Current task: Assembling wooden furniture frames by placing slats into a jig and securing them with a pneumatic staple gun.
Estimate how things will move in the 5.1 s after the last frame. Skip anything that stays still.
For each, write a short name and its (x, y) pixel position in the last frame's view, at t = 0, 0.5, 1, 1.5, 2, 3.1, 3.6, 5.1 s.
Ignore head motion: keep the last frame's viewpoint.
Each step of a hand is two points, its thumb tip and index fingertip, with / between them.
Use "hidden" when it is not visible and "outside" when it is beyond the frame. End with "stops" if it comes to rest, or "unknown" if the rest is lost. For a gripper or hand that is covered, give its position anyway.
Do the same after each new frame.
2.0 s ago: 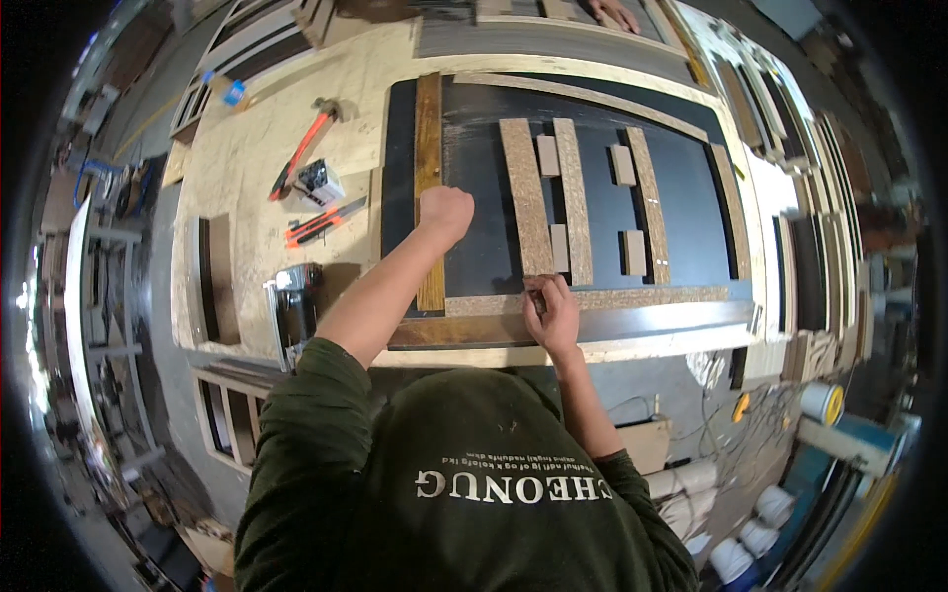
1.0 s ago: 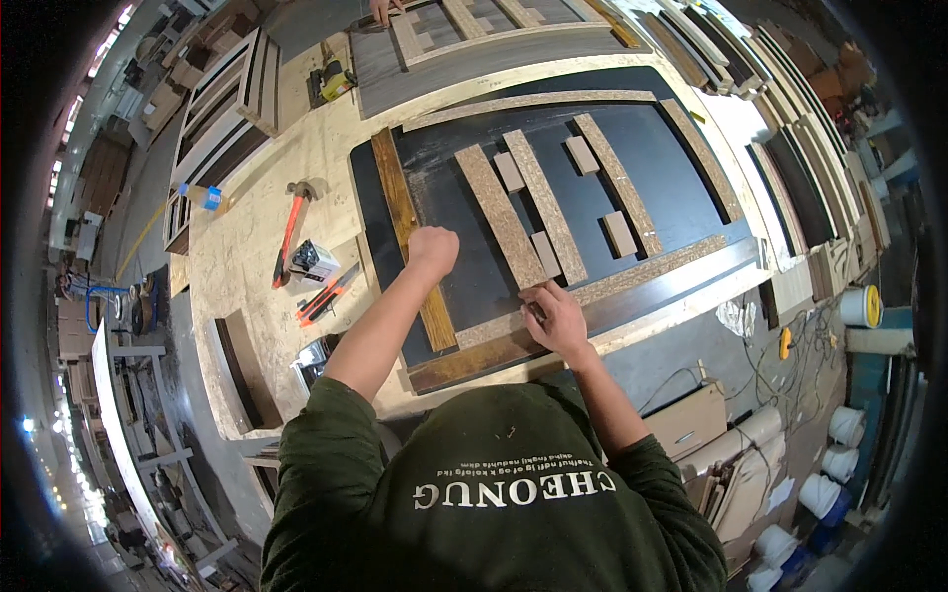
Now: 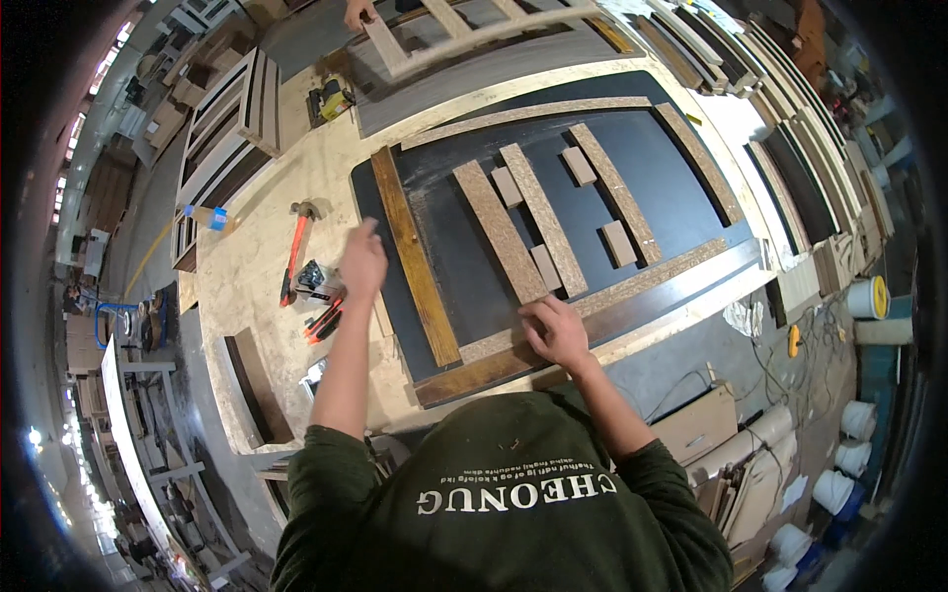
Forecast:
wide particleboard slat: (502, 231) (502, 231) (502, 231) (502, 231) (502, 231) (440, 262) stops
left hand: (374, 236)/(373, 222) (415, 285)/(408, 269) (421, 290)/(412, 273) (420, 290)/(411, 271) (416, 289)/(404, 270) (467, 258)/(442, 227) (472, 269)/(460, 236) (468, 270)/(443, 236)
right hand: (528, 324)/(525, 311) (471, 323)/(472, 322) (434, 191)/(432, 173) (419, 181)/(421, 162) (529, 246)/(541, 233) (493, 345)/(481, 312) (507, 354)/(494, 318) (507, 349)/(483, 314)

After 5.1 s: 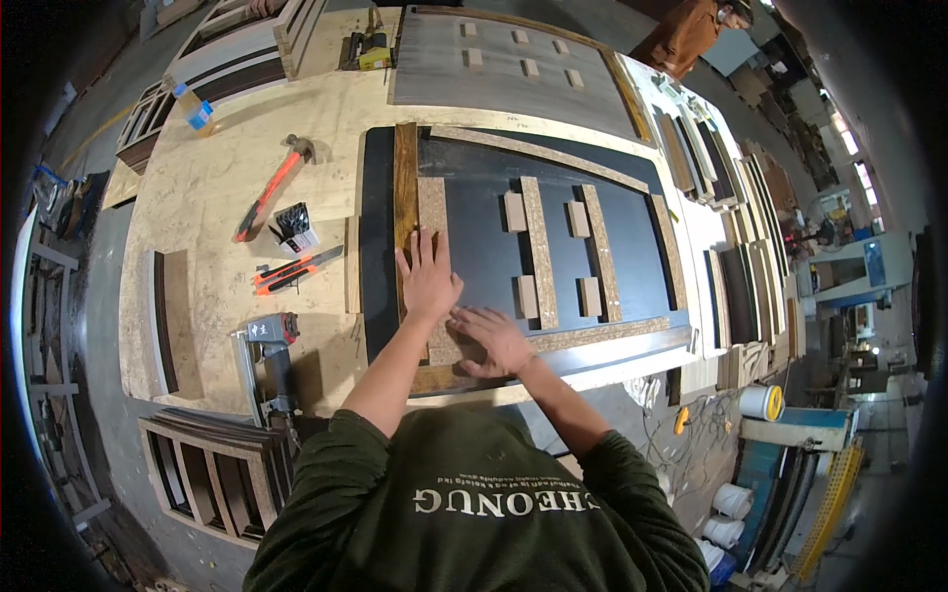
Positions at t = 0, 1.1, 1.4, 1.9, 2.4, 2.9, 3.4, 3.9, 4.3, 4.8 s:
gray pneumatic staple gun: (267, 357) (263, 343) (336, 349) (394, 346) (402, 349) (408, 350) (410, 345) (421, 348) (392, 359) (386, 384)
left hand: (449, 274)/(441, 233) (274, 370)/(258, 346) (332, 368)/(329, 361) (385, 370)/(369, 347) (392, 371)/(384, 349) (396, 369)/(389, 344) (398, 367)/(389, 341) (405, 367)/(399, 342) (388, 387)/(374, 364) (379, 401)/(372, 375)
right hand: (467, 360)/(456, 321) (463, 362)/(448, 320) (461, 363)/(447, 319) (460, 363)/(444, 321) (458, 364)/(444, 324) (459, 363)/(443, 324) (457, 362)/(443, 322) (456, 362)/(443, 321) (457, 360)/(444, 318) (532, 305)/(545, 280)

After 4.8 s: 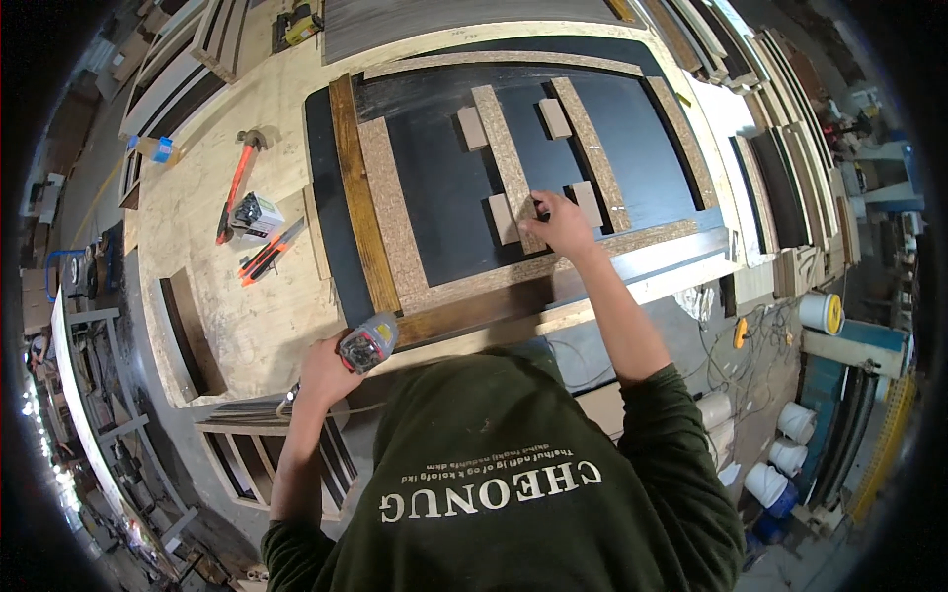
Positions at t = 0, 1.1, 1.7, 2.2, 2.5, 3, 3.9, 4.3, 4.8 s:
gray pneumatic staple gun: (366, 345) (484, 286) (496, 282) (500, 284) (504, 282) (501, 288) (509, 311) (555, 285) (593, 262)
left hand: (365, 362)/(356, 337) (489, 309)/(470, 283) (504, 301)/(481, 279) (503, 301)/(485, 282) (502, 298)/(485, 275) (499, 310)/(474, 283) (532, 330)/(497, 315) (569, 306)/(541, 285) (602, 283)/(580, 256)
right hand: (523, 227)/(535, 195) (547, 279)/(521, 228) (547, 280)/(520, 227) (548, 279)/(520, 228) (547, 278)/(521, 229) (547, 279)/(519, 228) (590, 207)/(599, 166) (626, 252)/(608, 205) (622, 258)/(598, 211)

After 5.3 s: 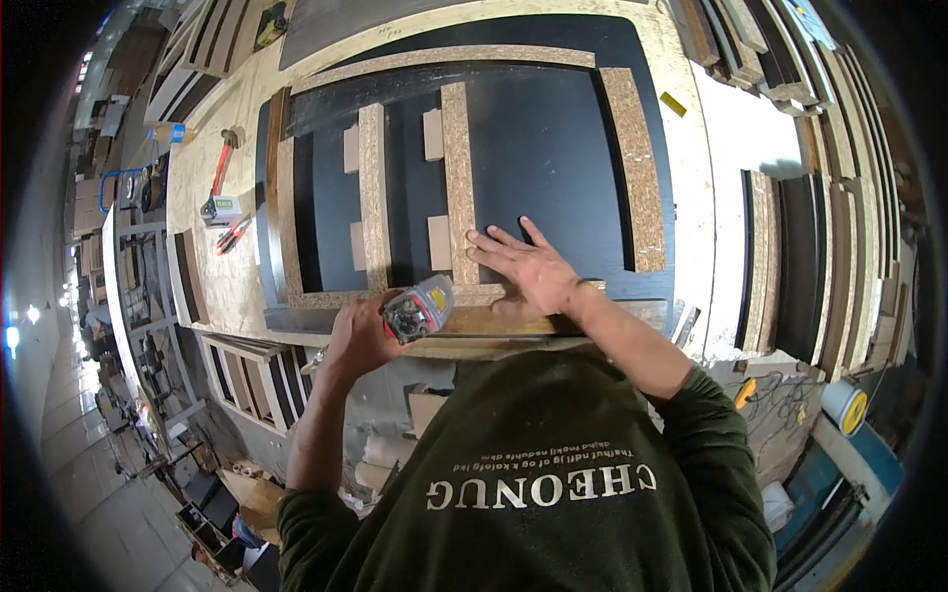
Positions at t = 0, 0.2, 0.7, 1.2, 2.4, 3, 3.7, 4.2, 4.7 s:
wide particleboard slat: (638, 166) (638, 166) (638, 166) (638, 166) (638, 166) (635, 152) (588, 156) (568, 174) (575, 174)
gray pneumatic staple gun: (418, 311) (419, 313) (421, 313) (420, 313) (438, 315) (380, 254) (395, 263) stops
left hand: (413, 341)/(397, 292) (414, 344)/(401, 295) (410, 338)/(406, 293) (410, 345)/(404, 294) (426, 341)/(421, 294) (379, 288)/(360, 250) (599, 192)/(588, 140) (581, 207)/(554, 157) (585, 212)/(564, 156)

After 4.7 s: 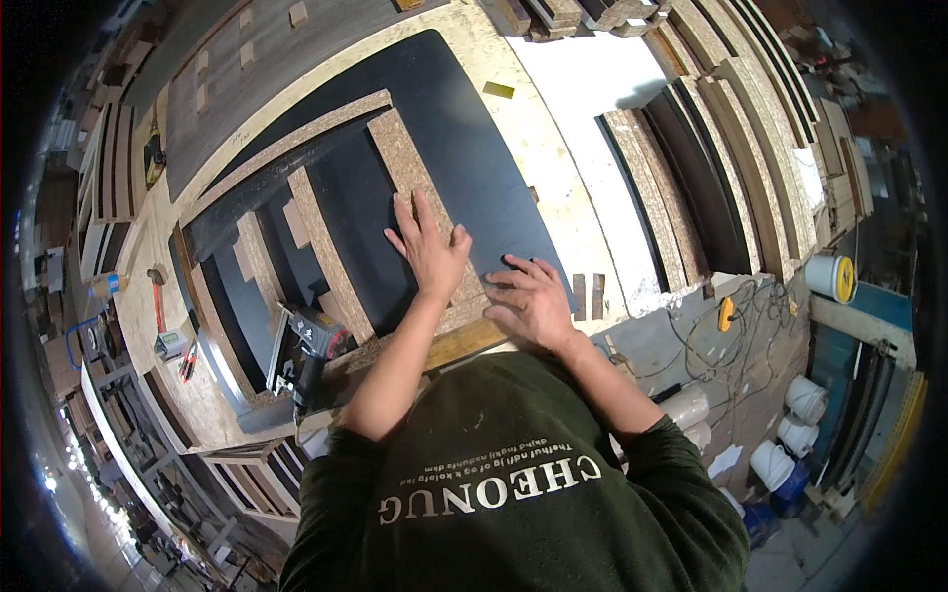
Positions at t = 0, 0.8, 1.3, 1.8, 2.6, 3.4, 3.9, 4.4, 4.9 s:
right hand: (493, 312)/(492, 292) (495, 311)/(496, 290) (495, 309)/(495, 291) (495, 312)/(495, 293) (497, 310)/(498, 290) (500, 281)/(498, 270) (504, 298)/(504, 289) (490, 303)/(490, 291) (418, 195)/(427, 159)

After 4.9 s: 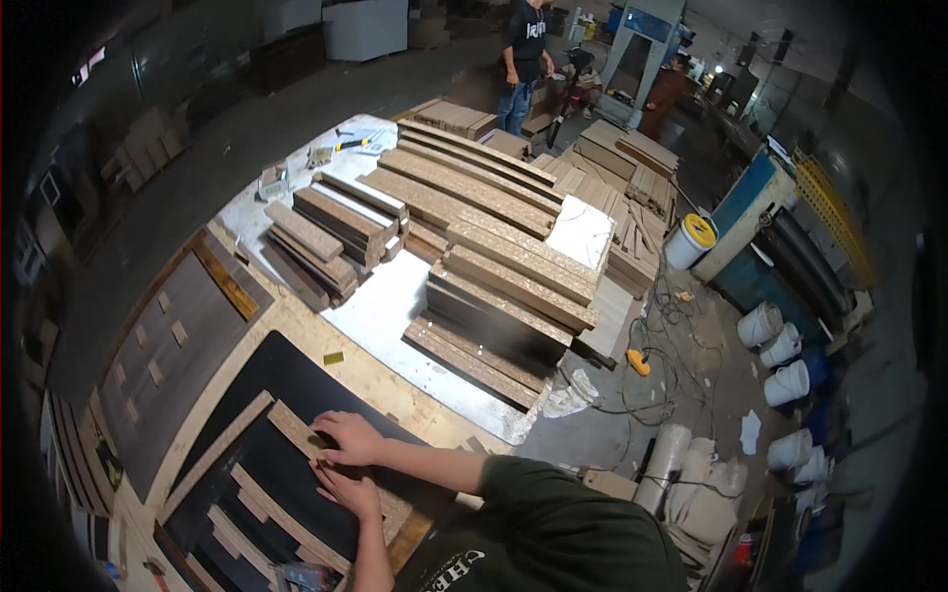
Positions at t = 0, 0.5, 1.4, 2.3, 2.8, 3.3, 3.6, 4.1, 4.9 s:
gray pneumatic staple gun: (302, 579) (302, 579) (300, 572) (299, 580) (374, 553) (379, 545) stops
left hand: (356, 463)/(319, 454) (346, 463)/(312, 462) outside (313, 587)/(304, 586) (386, 579)/(360, 549) (391, 566)/(365, 540) (392, 560)/(369, 542) stops
right hand: (323, 454)/(315, 428) (299, 456)/(286, 411) (302, 455)/(280, 424) (304, 439)/(285, 414) (300, 452)/(283, 424) stops

